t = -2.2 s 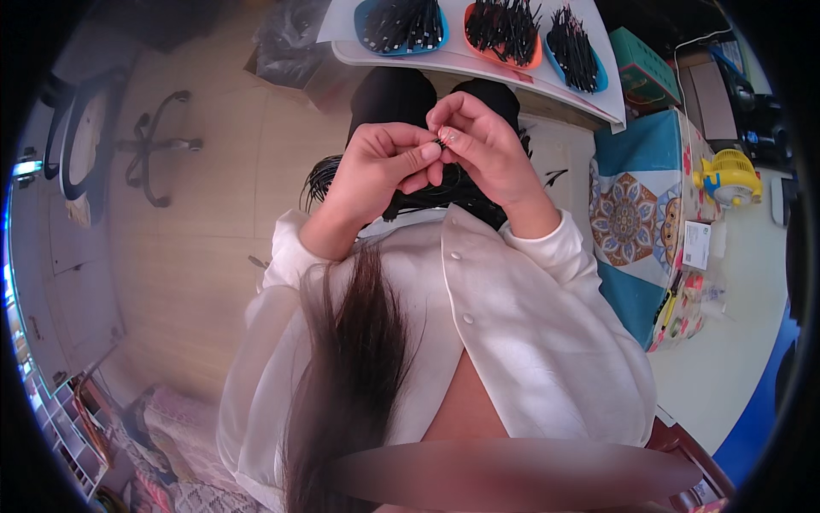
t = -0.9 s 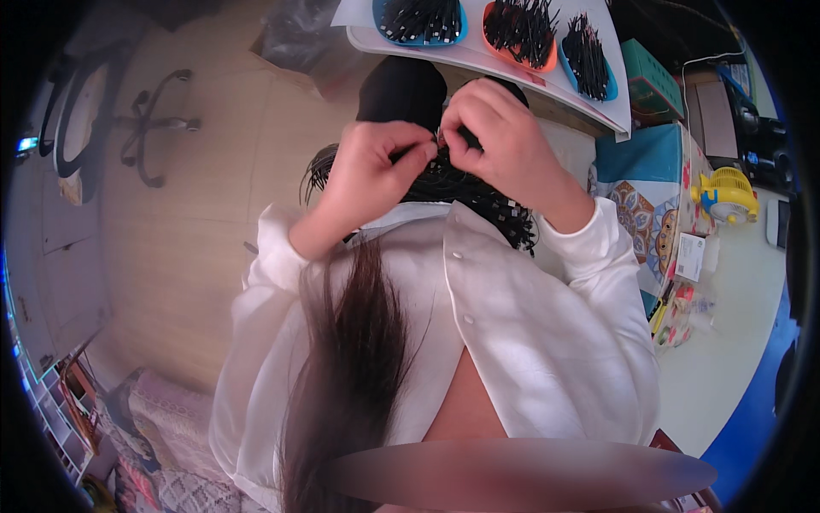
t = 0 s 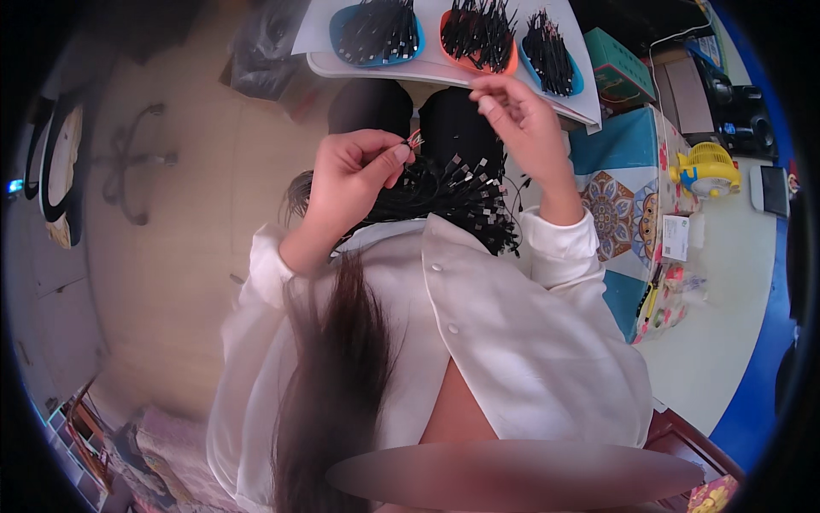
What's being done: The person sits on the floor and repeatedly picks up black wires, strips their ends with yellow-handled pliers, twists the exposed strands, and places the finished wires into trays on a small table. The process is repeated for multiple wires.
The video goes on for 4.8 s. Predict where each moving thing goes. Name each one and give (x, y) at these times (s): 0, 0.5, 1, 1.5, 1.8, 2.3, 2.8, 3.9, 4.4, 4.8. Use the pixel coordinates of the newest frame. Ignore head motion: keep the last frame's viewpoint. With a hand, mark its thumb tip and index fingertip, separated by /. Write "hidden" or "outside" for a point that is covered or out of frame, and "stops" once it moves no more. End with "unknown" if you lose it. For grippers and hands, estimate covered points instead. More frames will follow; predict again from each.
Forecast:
yellow-handled wire stripping pliers: (651, 291) (651, 291) (651, 291) (653, 284) (551, 223) (497, 177) (503, 179) (500, 188) (501, 202) (605, 140)
black multi-lead cable bunch: (407, 149) (434, 140) (414, 137) (465, 147) (448, 143) (434, 141) (439, 149) (440, 157) (439, 162) (438, 151)
left hand: (407, 149)/(410, 158) (430, 137)/(438, 148) (411, 136)/(415, 136) (459, 153)/(463, 159) (451, 150)/(449, 151) (427, 148)/(429, 144) (433, 158)/(441, 147) (435, 164)/(437, 154) (432, 164)/(445, 167) (429, 155)/(445, 156)
right hand: (483, 97)/(476, 91) (450, 136)/(454, 136) (652, 201)/(650, 201) (639, 286)/(647, 294) (521, 249)/(514, 212) (485, 210)/(500, 161) (492, 211)/(511, 157) (489, 221)/(499, 168) (494, 236)/(464, 230) (593, 137)/(590, 126)

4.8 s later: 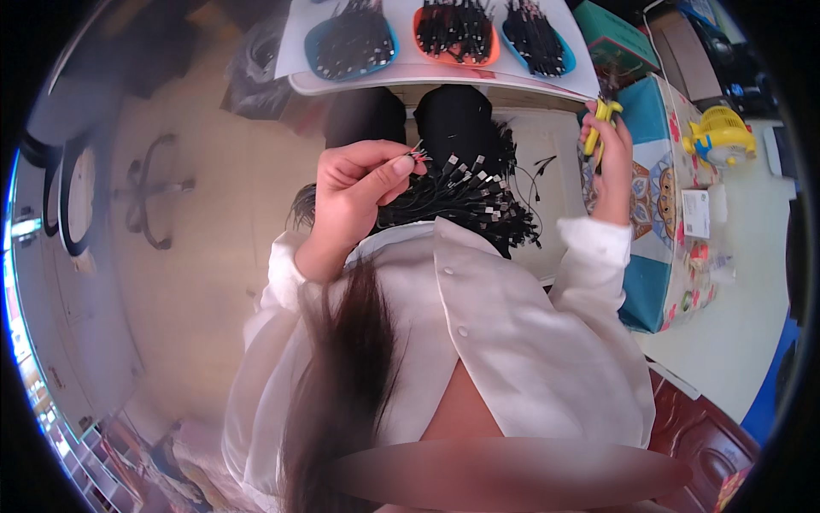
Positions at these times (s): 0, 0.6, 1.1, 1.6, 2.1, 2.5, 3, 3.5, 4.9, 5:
yellow-handled wire stripping pliers: (602, 117) (580, 73) stops
black multi-lead cable bunch: (411, 156) (424, 132) (419, 169) (419, 180) (419, 163) (421, 163) (405, 166) (413, 180) (425, 191) (426, 195)
left hand: (402, 162)/(419, 161) (416, 137)/(432, 142) (411, 172)/(424, 177) (418, 182)/(425, 192) (404, 173)/(418, 156) (418, 173)/(426, 166) (400, 166)/(415, 170) (402, 178)/(413, 178) (412, 187)/(428, 185) (422, 191)/(435, 190)
right hand: (591, 116)/(587, 105) (573, 67)/(586, 66) (452, 184)/(430, 141) (452, 184)/(447, 169) (445, 172)/(442, 167) (452, 166)/(451, 154) (451, 186)/(440, 144) (442, 175)/(444, 168) (446, 195)/(451, 184) (446, 201)/(451, 191)

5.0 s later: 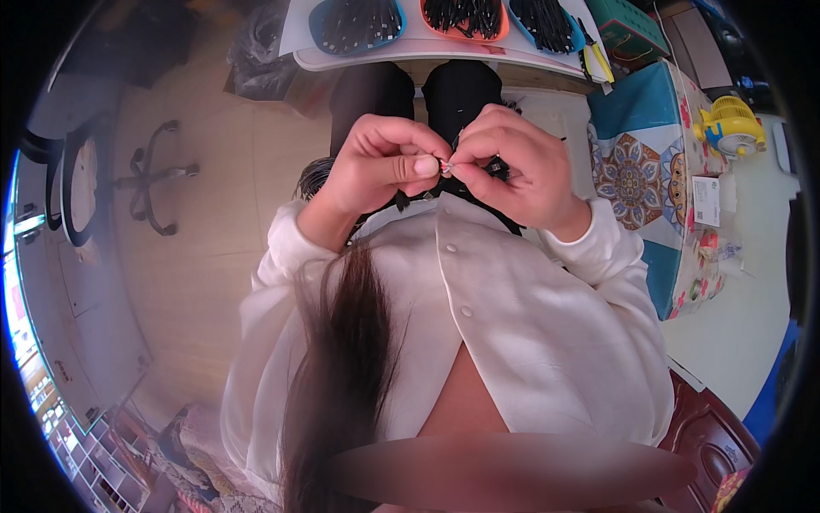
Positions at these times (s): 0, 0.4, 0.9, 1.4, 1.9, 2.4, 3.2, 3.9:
black multi-lead cable bunch: (437, 164) (432, 155) (429, 109) outside outside outside outside outside
left hand: (433, 160)/(446, 159) (430, 156)/(442, 149) (409, 124)/(426, 101) outside outside outside outside outside
right hand: (457, 171)/(463, 160) (465, 163)/(464, 140) (449, 113)/(457, 99) (458, 77)/(460, 70) (445, 97)/(449, 94) stops

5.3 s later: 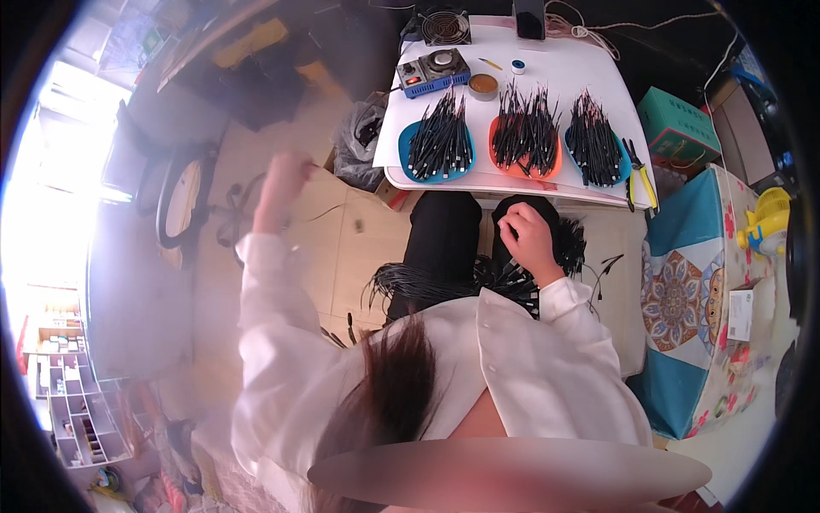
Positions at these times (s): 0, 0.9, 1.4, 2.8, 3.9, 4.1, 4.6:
black multi-lead cable bunch: (316, 168) (381, 205) (423, 234) (709, 315) hidden hidden hidden
left hand: (312, 169)/(312, 163) (375, 222)/(368, 213) (408, 190)/(415, 193) (466, 234)/(477, 222) (460, 134)/(446, 130) (462, 136)/(450, 133) (435, 109)/(441, 108)
right hand: (503, 224)/(507, 224) (505, 221)/(508, 221) (505, 223)/(509, 222) (713, 320)/(694, 312) (539, 159)/(546, 166) (531, 148)/(544, 154) (536, 134)/(542, 136)

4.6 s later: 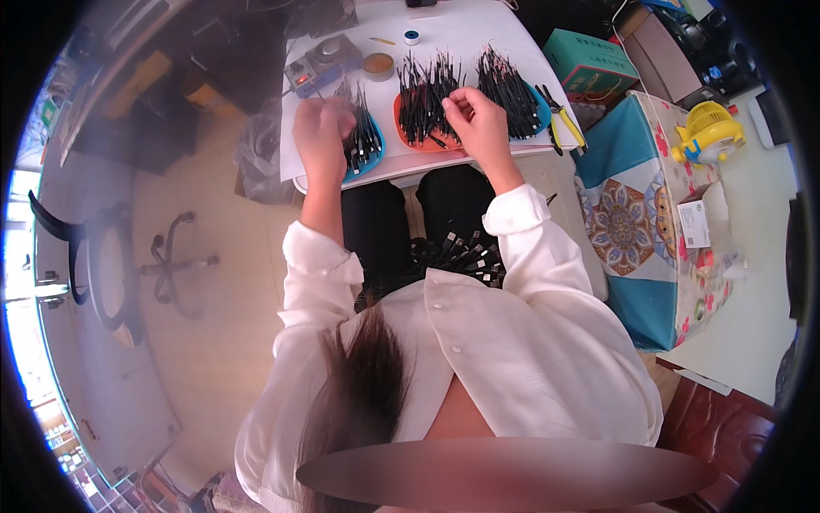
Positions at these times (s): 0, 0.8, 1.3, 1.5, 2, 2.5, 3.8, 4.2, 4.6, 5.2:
bunch of short black wires: (347, 123) (410, 156) (396, 181) (393, 194) (363, 216) (368, 222) (380, 228) (380, 227) (382, 231) (380, 262)
left hand: (331, 103)/(338, 100) (410, 156)/(421, 156) (389, 163)/(408, 162) (376, 164)/(397, 158) (362, 218)/(381, 215) (362, 229)/(375, 228) (375, 237)/(383, 232) (370, 237)/(382, 231) (370, 236)/(382, 240) (369, 263)/(382, 262)
right hand: (444, 103)/(451, 102) (491, 90)/(501, 94) (506, 132)/(503, 136) (430, 205)/(431, 206) (401, 231)/(406, 226) (375, 211)/(381, 206) (386, 220)/(394, 216) (397, 218)/(402, 214) (393, 218)/(387, 213) (391, 238)/(386, 246)

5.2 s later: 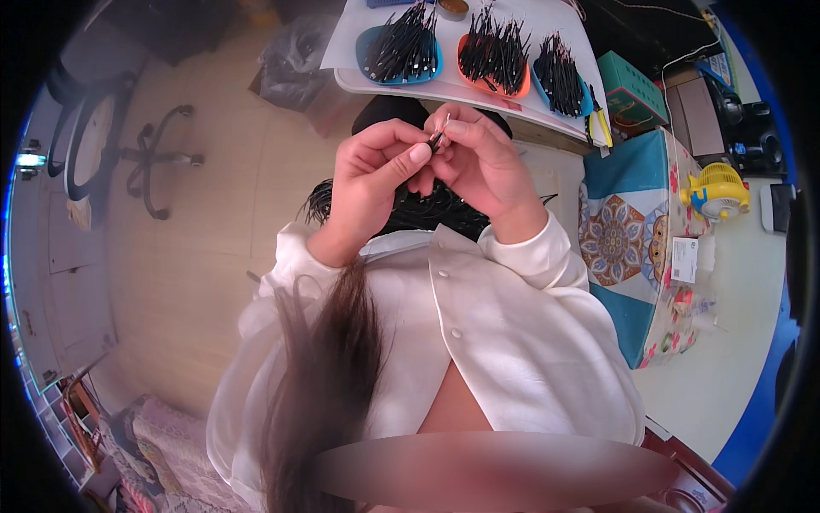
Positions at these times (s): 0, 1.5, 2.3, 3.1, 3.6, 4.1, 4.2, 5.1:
yellow-handled wire stripping pliers: (597, 119) (592, 115) (612, 144) (501, 194) (504, 198) (497, 201) (497, 201) (483, 203)
bunch of short black wires: (432, 145) (441, 139) (430, 156) (438, 155) (448, 152) (449, 157) (450, 157) (436, 161)
left hand: (420, 143)/(433, 147) (432, 140)/(435, 147) (450, 153)/(445, 142) (445, 153)/(449, 150) (443, 158)/(450, 143) (445, 166)/(454, 142) (442, 163)/(449, 148) (435, 164)/(442, 157)
right hand: (456, 123)/(445, 130) (584, 105)/(601, 101) (600, 165)/(596, 136) (506, 250)/(477, 208) (505, 234)/(509, 178) (501, 237)/(511, 179) (501, 236)/(511, 178) (493, 243)/(507, 177)

